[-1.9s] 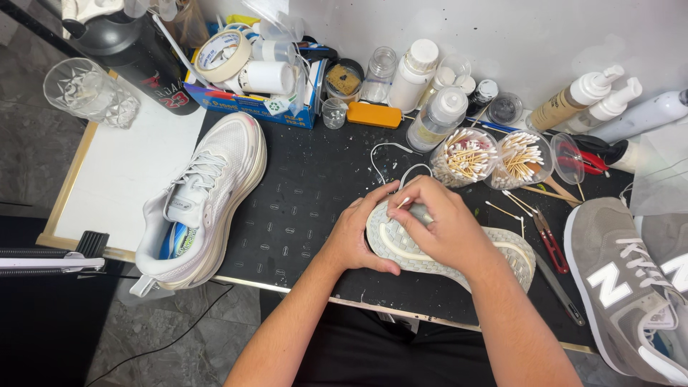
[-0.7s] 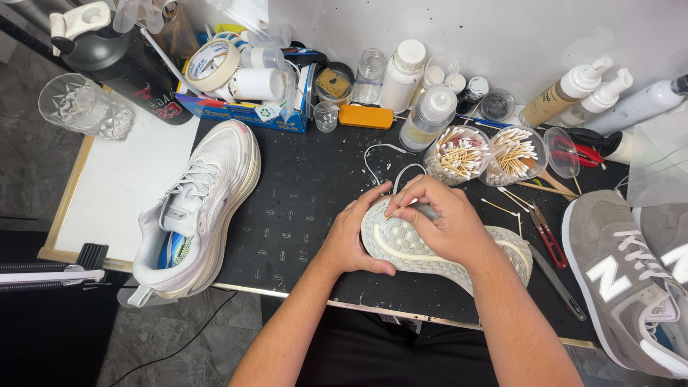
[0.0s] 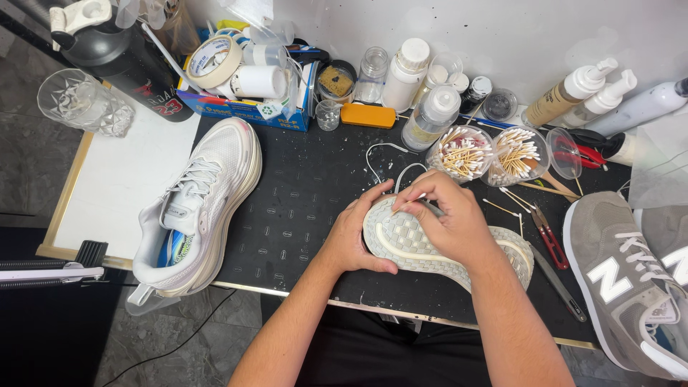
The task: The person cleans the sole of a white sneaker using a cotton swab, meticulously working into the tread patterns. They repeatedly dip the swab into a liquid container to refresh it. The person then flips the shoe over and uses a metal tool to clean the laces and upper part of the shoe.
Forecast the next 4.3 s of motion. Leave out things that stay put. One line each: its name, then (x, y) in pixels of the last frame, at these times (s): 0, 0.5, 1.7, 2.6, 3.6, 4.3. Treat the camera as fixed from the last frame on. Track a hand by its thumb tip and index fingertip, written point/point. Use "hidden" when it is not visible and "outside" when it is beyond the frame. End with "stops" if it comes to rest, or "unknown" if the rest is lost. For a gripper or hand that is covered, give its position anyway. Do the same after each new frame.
wooden cotton swab: (410, 202) (407, 202) (431, 213) (427, 217) (430, 209) (409, 218)
right hand: (407, 205)/(414, 198) (406, 209)/(407, 201) (424, 213)/(441, 214) (418, 217)/(436, 216) (423, 209)/(441, 207) (401, 221)/(413, 216)

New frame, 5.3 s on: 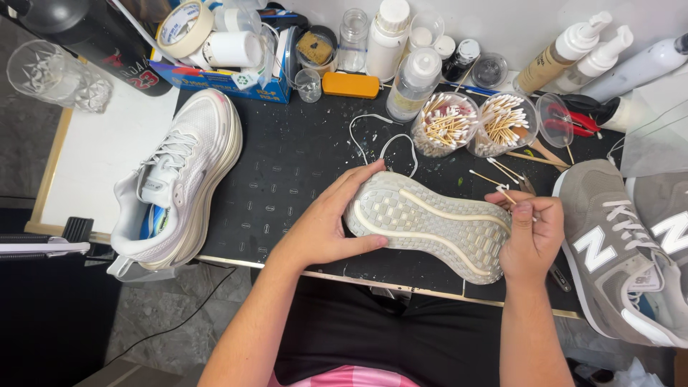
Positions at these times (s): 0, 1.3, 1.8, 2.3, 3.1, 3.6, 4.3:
white sneaker: (428, 223) (444, 221) (435, 216) (435, 218) (392, 269) (269, 202) (358, 213)
wooden cotton swab: (515, 203) (437, 239) (435, 237) (425, 237) (523, 244) (469, 188) (471, 200)
left hand: (384, 246)/(380, 163) (391, 199)/(383, 151) (396, 215)/(380, 157) (397, 216)/(384, 159) (378, 265)/(355, 238) (269, 236)/(236, 236) (355, 280)/(363, 257)
right hand: (522, 202)/(520, 207) (431, 244)/(441, 246) (430, 243)/(436, 240) (420, 238)/(429, 236) (546, 246)/(536, 245) (458, 196)/(468, 191) (391, 227)/(396, 186)

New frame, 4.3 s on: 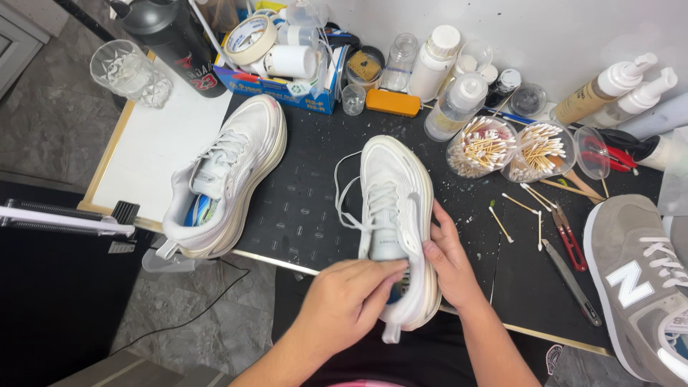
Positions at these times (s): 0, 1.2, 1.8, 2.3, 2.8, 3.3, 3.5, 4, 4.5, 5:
white sneaker: (397, 224) (400, 204) (400, 208) (401, 204) (409, 210) (418, 211) (420, 213) (400, 209) (402, 207) (397, 207)
gray metal craft knife: (572, 283) (572, 283) (572, 283) (572, 283) (572, 283) (572, 283) (567, 263) (554, 267) (547, 294) (463, 248)
left hand: (394, 284)/(404, 264) (359, 241)/(363, 219) (331, 223)/(338, 204) (414, 266)/(410, 244) (404, 276)/(420, 272) (405, 273)/(431, 254) (403, 265)/(403, 246) (380, 264)/(374, 263) (399, 244)/(394, 232) (389, 224)/(378, 220)
right hand: (424, 242)/(430, 204) (415, 233)/(414, 200) (440, 254)/(443, 242) (426, 269)/(428, 259) (445, 306)/(434, 272) (582, 255)/(592, 243) (556, 269)/(570, 259) (555, 272)/(562, 271) (542, 280)/(552, 267) (477, 236)/(480, 193)

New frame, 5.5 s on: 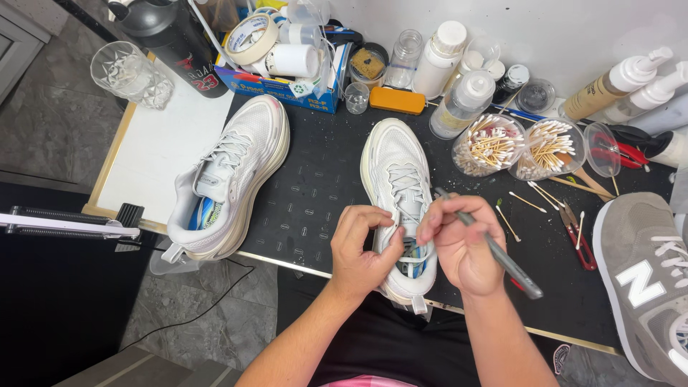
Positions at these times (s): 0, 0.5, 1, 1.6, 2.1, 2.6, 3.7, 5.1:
gray metal craft knife: (491, 245) (459, 260) (455, 265) (450, 264) stops
right hand: (479, 231)/(449, 209) (420, 238)/(418, 224) (410, 241)/(412, 226) (409, 244)/(408, 231) stops

